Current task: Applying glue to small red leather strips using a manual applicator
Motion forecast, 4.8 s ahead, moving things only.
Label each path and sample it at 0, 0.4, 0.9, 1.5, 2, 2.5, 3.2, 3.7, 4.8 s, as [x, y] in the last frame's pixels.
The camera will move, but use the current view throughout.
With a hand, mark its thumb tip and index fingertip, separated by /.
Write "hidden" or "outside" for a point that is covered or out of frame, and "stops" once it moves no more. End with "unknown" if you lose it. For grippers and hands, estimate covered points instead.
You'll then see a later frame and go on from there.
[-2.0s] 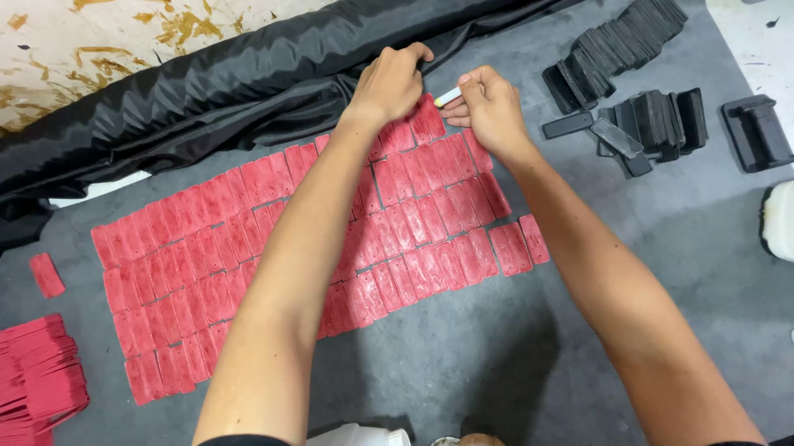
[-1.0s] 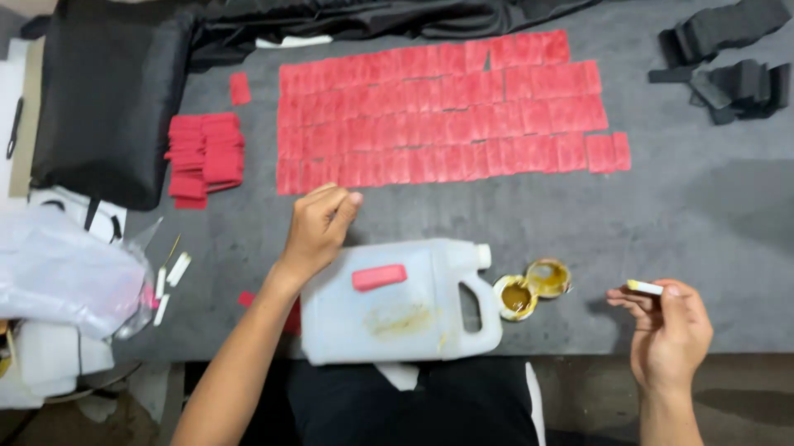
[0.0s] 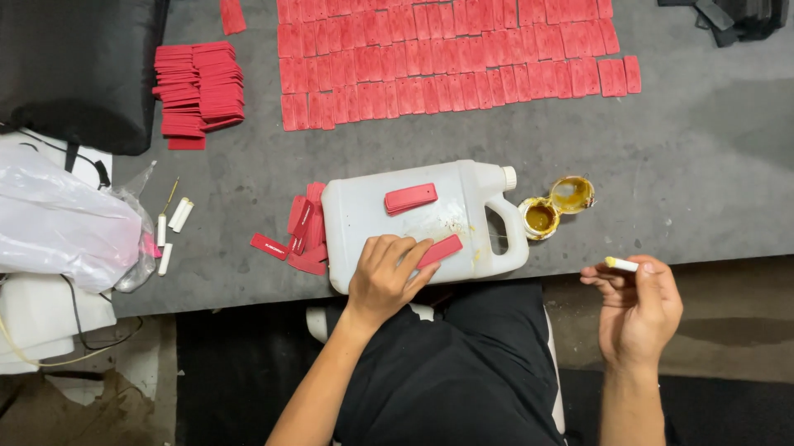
white glue applicator stick: [623, 264] [620, 254] [623, 265] [548, 215] [572, 219] [674, 224] [447, 246] [444, 244] [425, 250]
left hand: [439, 260]/[427, 243] [434, 258]/[425, 241] [432, 257]/[420, 232] [415, 250]/[416, 231] [412, 247]/[416, 234] [408, 249]/[409, 236] [410, 252]/[406, 247] [390, 242]/[398, 235] [380, 239]/[390, 232]
right hand: [644, 263]/[631, 262] [641, 253]/[627, 251] [645, 264]/[631, 262] [545, 215]/[551, 211] [582, 216]/[580, 214] [711, 227]/[705, 225] [449, 249]/[445, 245] [449, 247]/[447, 244] [435, 257]/[428, 254]

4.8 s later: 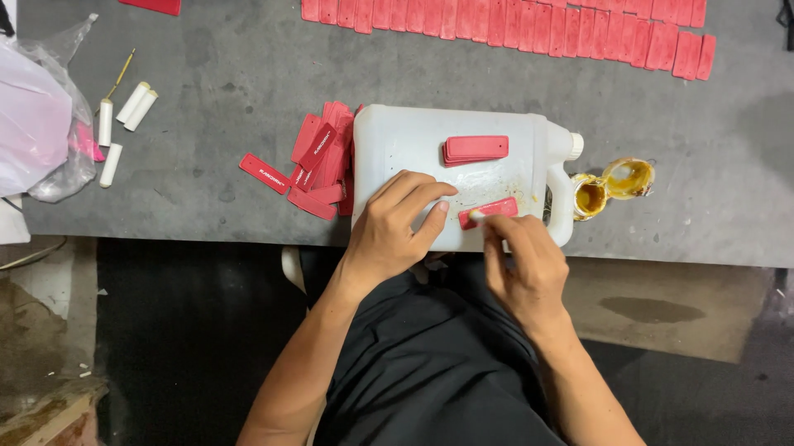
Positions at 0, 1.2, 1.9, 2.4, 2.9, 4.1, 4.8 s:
white glue applicator stick: [481, 218] [494, 215] [518, 205] [525, 214] [494, 227] [596, 197] [676, 215]
left hand: [443, 199]/[456, 192] [446, 198]/[455, 193] [443, 198]/[453, 193] [445, 198]/[454, 193] [445, 198]/[455, 193] [443, 195]/[434, 214] [430, 193]/[435, 201]
right hand: [491, 228]/[486, 223] [500, 217]/[496, 214] [527, 205]/[524, 202] [538, 213]/[532, 214] [501, 234]/[495, 233] [600, 194]/[607, 194] [713, 218]/[698, 222]

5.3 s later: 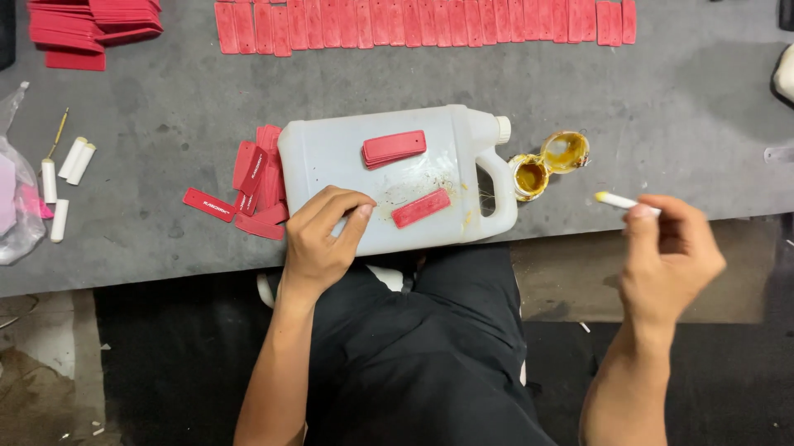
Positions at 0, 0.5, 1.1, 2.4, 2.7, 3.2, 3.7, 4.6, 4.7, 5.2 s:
white glue applicator stick: [619, 201] [569, 201] [444, 204] [444, 212] [443, 209] [432, 201] [446, 193] [450, 206] [441, 214] [424, 213]
left hand: [361, 202]/[369, 208] [370, 205]/[366, 215] [371, 205]/[365, 225] [372, 206]/[373, 208] stops
right hand: [646, 203]/[646, 199] [599, 204]/[599, 200] [454, 205]/[449, 203] [455, 211]/[450, 213] [455, 211]/[450, 211] [440, 199]/[436, 199] [459, 191]/[453, 194] [459, 209]/[452, 209] [453, 216]/[446, 218] [435, 213]/[430, 213]

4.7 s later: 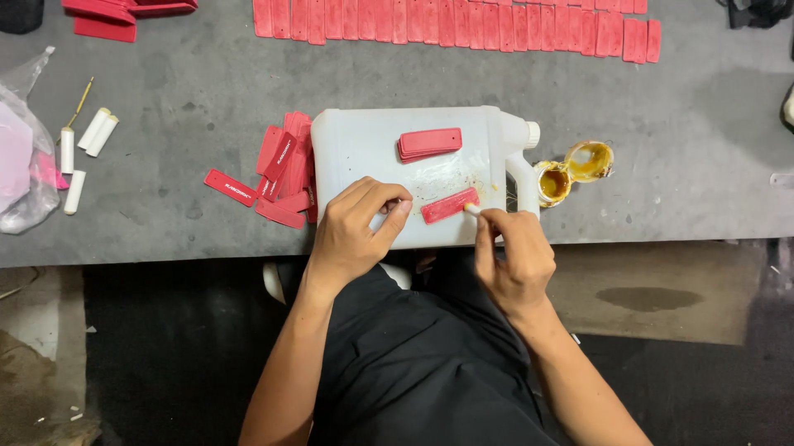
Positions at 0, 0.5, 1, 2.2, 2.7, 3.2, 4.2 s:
white glue applicator stick: [475, 211] [458, 209] [484, 209] [539, 246] [565, 237] [631, 208] outside
red leather strip: [449, 204] [449, 204] [449, 204] [461, 212] [486, 215] [627, 136] [625, 6]
left hand: [407, 198]/[408, 202] [407, 198]/[409, 202] [405, 199]/[408, 201] [443, 230]/[440, 217] [467, 234]/[471, 224] [603, 128]/[615, 117] outside
right hand: [487, 213]/[479, 215] [469, 210]/[464, 209] [495, 212]/[490, 212] [558, 246]/[555, 243] [588, 241]/[582, 237] [638, 222]/[639, 210] outside

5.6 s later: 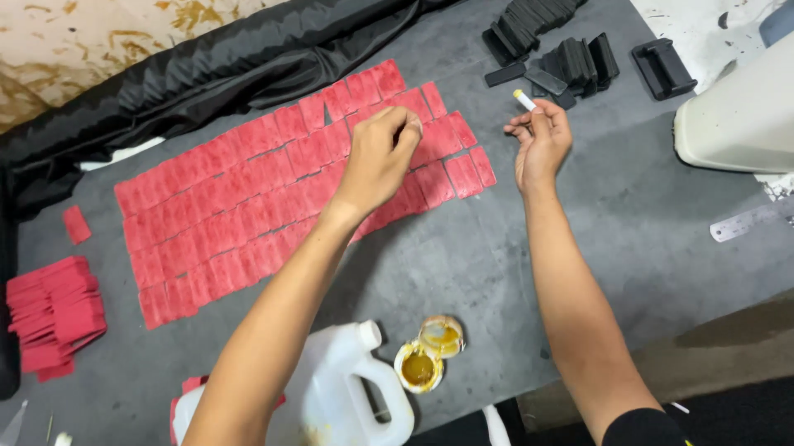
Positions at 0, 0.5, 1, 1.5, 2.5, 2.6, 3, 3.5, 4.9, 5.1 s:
white glue applicator stick: [526, 100] [532, 219] [544, 356] [440, 367] [453, 404] [474, 430] [580, 425] outside outside outside
left hand: [412, 123]/[412, 141] [247, 432]/[233, 395] [223, 442]/[215, 430] outside outside outside outside outside outside outside
right hand: [535, 110]/[536, 104] [542, 230]/[543, 222] [555, 371]/[555, 361] [445, 370]/[442, 363] [469, 407]/[463, 401] outside/[500, 435] outside outside outside outside

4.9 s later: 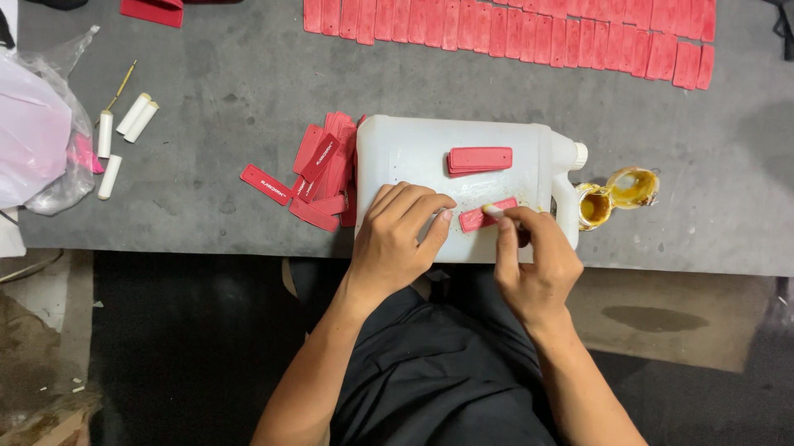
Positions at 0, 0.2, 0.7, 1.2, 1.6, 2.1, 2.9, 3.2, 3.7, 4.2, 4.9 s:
white glue applicator stick: [496, 212] [497, 219] [479, 228] [488, 230] [479, 231] [516, 223] [486, 225] [471, 226] [526, 203] [530, 201] [521, 204]
right hand: [508, 215]/[503, 213] [509, 221]/[506, 218] [486, 227]/[484, 227] [498, 233]/[494, 232] [487, 239]/[484, 239] [528, 227]/[524, 227] [491, 229]/[487, 228] [476, 231]/[470, 230] [538, 200]/[534, 199] [544, 203]/[538, 200] [532, 207]/[527, 207]

